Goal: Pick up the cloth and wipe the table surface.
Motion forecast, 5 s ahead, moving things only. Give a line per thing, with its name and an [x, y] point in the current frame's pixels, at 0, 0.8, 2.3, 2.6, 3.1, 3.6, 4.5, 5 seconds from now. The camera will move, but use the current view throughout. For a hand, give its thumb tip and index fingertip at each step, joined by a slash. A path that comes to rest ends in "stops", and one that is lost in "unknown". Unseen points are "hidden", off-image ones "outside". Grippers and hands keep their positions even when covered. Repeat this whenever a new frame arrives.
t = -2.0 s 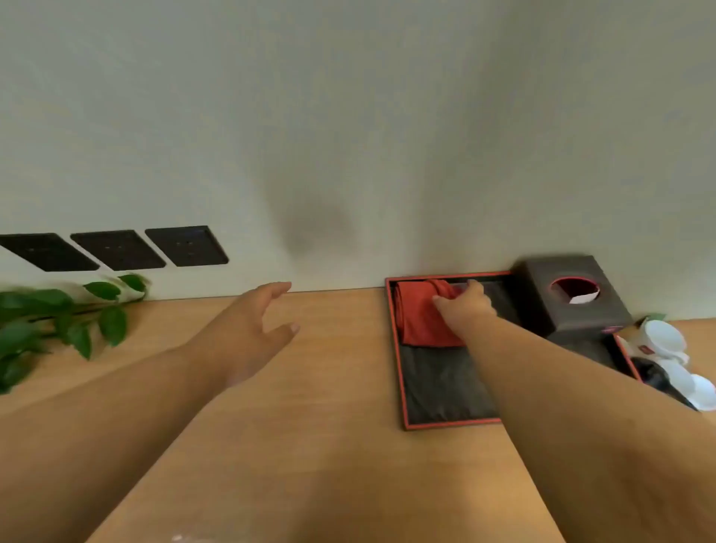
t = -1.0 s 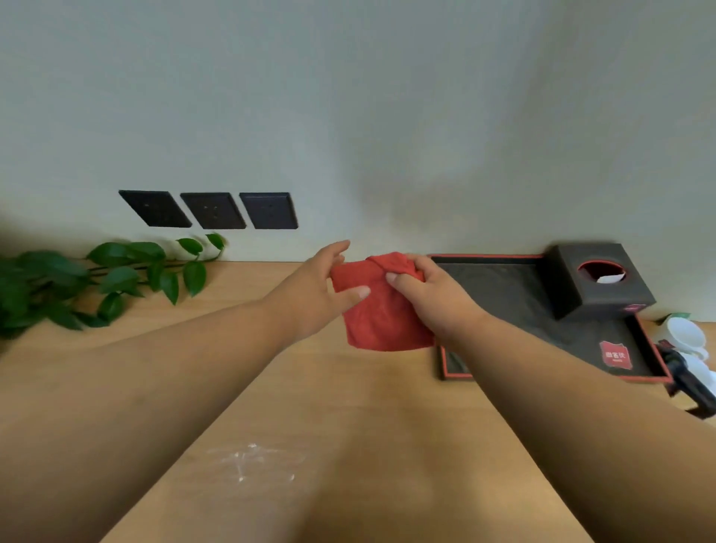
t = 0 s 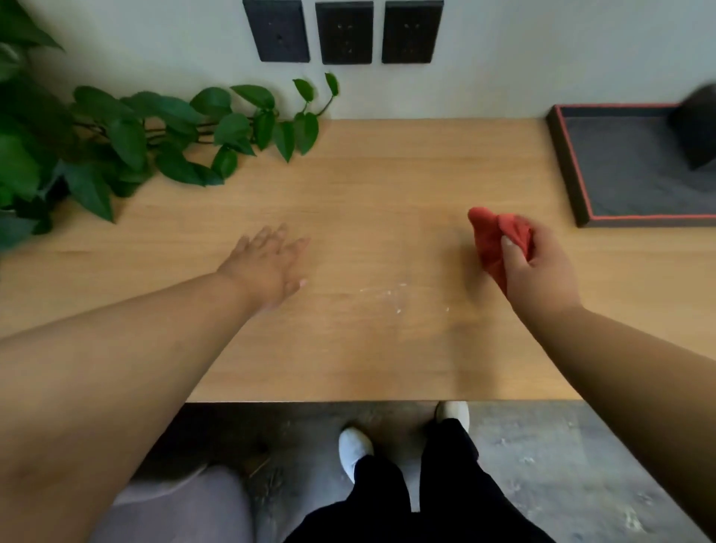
red cloth: [496, 244] [422, 275] [293, 374] [290, 373] [298, 363] [319, 310] [264, 349] [357, 311]
left hand: [304, 275]/[304, 233] [324, 258]/[317, 221] [317, 259]/[317, 223] stops
right hand: [506, 237]/[507, 217] [397, 303]/[415, 264] [276, 422]/[246, 409] [264, 398]/[249, 371] [291, 339]/[271, 322] [296, 350]/[282, 327] [243, 403]/[224, 376] [319, 343]/[323, 297]

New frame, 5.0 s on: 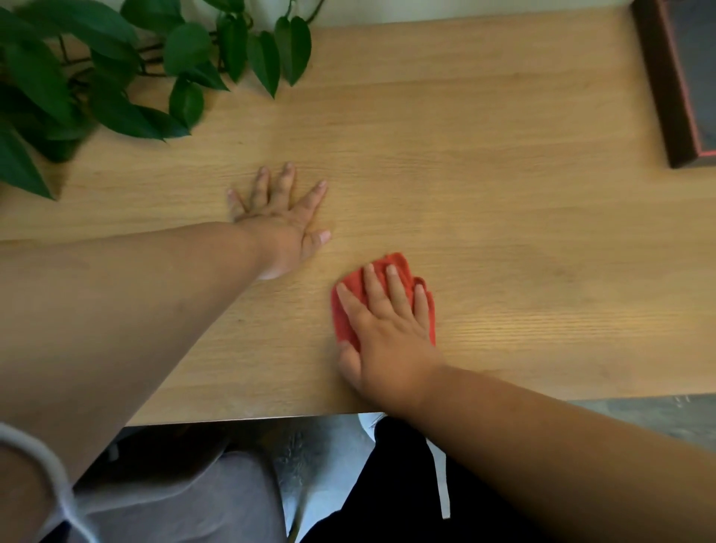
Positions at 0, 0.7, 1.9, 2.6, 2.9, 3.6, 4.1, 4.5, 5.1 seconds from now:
red cloth: [384, 300] [336, 281] [448, 256] [219, 384] [247, 355] [280, 319] [526, 256] [356, 286] [533, 275]
left hand: [327, 230]/[322, 180] [326, 231]/[320, 180] [300, 257]/[302, 212] [272, 258]/[297, 220] [271, 257]/[298, 219] [273, 258]/[299, 222] [314, 279]/[306, 216] [320, 273]/[310, 213] [338, 296]/[329, 246]
right hand: [337, 345]/[337, 282] [291, 329]/[287, 276] [408, 269]/[426, 219] [218, 381]/[203, 341] [214, 389]/[206, 353] [229, 374]/[233, 318] [480, 258]/[510, 214] [301, 327]/[312, 267] [511, 250]/[512, 225]

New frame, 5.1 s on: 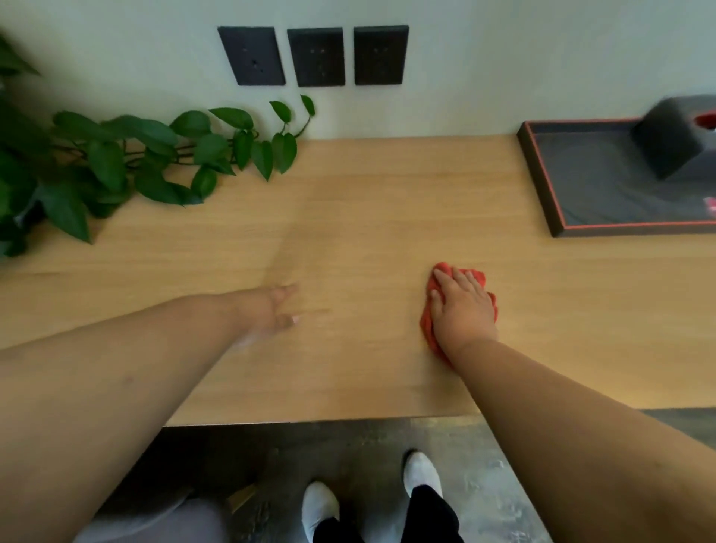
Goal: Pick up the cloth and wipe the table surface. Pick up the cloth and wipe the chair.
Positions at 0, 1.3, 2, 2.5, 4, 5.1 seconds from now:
red cloth: [454, 307] outside outside outside outside outside
left hand: [299, 316]/[296, 281] outside outside outside outside outside
right hand: [435, 286]/[437, 270] outside outside outside outside outside

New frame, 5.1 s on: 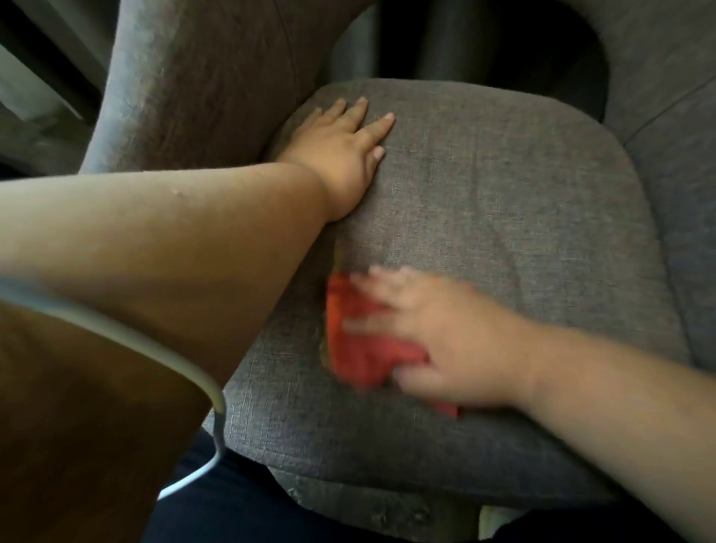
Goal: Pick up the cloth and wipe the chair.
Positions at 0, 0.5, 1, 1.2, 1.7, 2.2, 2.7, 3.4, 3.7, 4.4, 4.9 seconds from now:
red cloth: [369, 336] [442, 159] [476, 164] [468, 130] [457, 136] [441, 163] [443, 162] [444, 145] outside outside outside
left hand: [379, 146]/[385, 110] [383, 151]/[387, 110] [383, 147]/[388, 107] [384, 148]/[389, 107] [382, 146]/[389, 105] [395, 150]/[388, 99] [420, 128]/[423, 84] outside outside outside outside
right hand: [392, 371]/[345, 316] [432, 178]/[434, 119] [476, 193]/[467, 130] [458, 150]/[479, 94] [453, 160]/[461, 96] [415, 185]/[431, 116] [416, 192]/[426, 133] [414, 182]/[413, 131] outside outside outside

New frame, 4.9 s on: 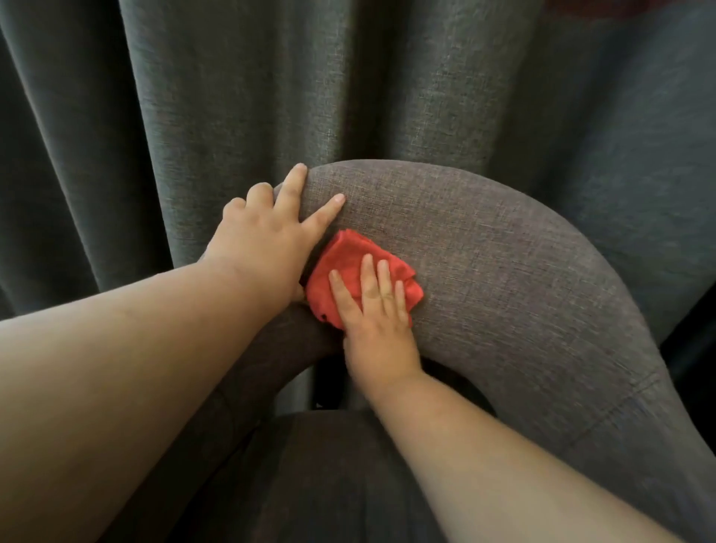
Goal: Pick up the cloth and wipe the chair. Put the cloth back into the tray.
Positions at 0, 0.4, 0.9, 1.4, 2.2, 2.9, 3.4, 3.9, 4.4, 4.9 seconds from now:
red cloth: [360, 280] [367, 252] [455, 262] [451, 273] [389, 266] [376, 267] [461, 74] hidden hidden hidden
left hand: [316, 296]/[343, 191] [315, 303]/[341, 191] [314, 302]/[343, 189] [315, 302]/[342, 189] [316, 301]/[340, 189] [315, 298]/[336, 188] [551, 59]/[482, 97] unknown
right hand: [356, 321]/[337, 270] [329, 289]/[349, 235] [416, 294]/[444, 250] [425, 316]/[426, 265] [336, 296]/[372, 247] [342, 298]/[362, 253] [443, 57]/[441, 91] unknown

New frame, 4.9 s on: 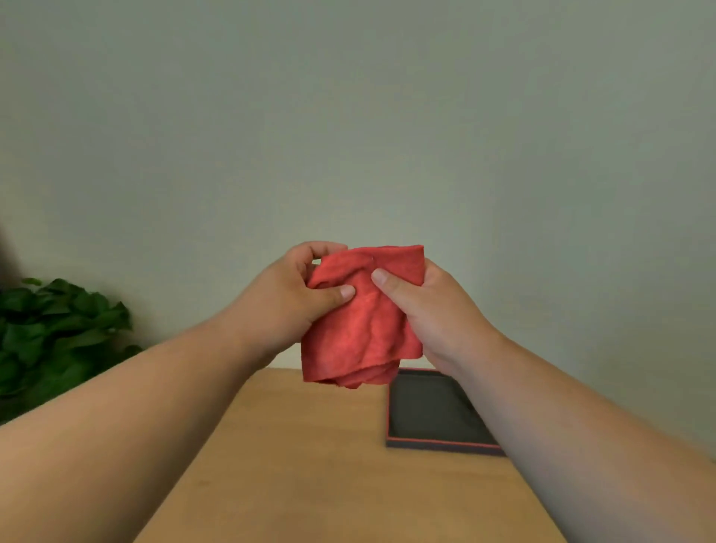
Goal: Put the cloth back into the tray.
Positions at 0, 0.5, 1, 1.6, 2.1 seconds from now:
red cloth: [360, 317] [483, 303] [447, 343] [422, 399] [421, 391]
left hand: [353, 290]/[349, 254] [474, 277]/[468, 252] [438, 319]/[436, 307] [408, 379]/[410, 368] [419, 402]/[417, 379]
right hand: [370, 272]/[369, 262] [498, 272]/[492, 269] [460, 322]/[456, 322] [435, 388]/[435, 387] [423, 403]/[426, 382]

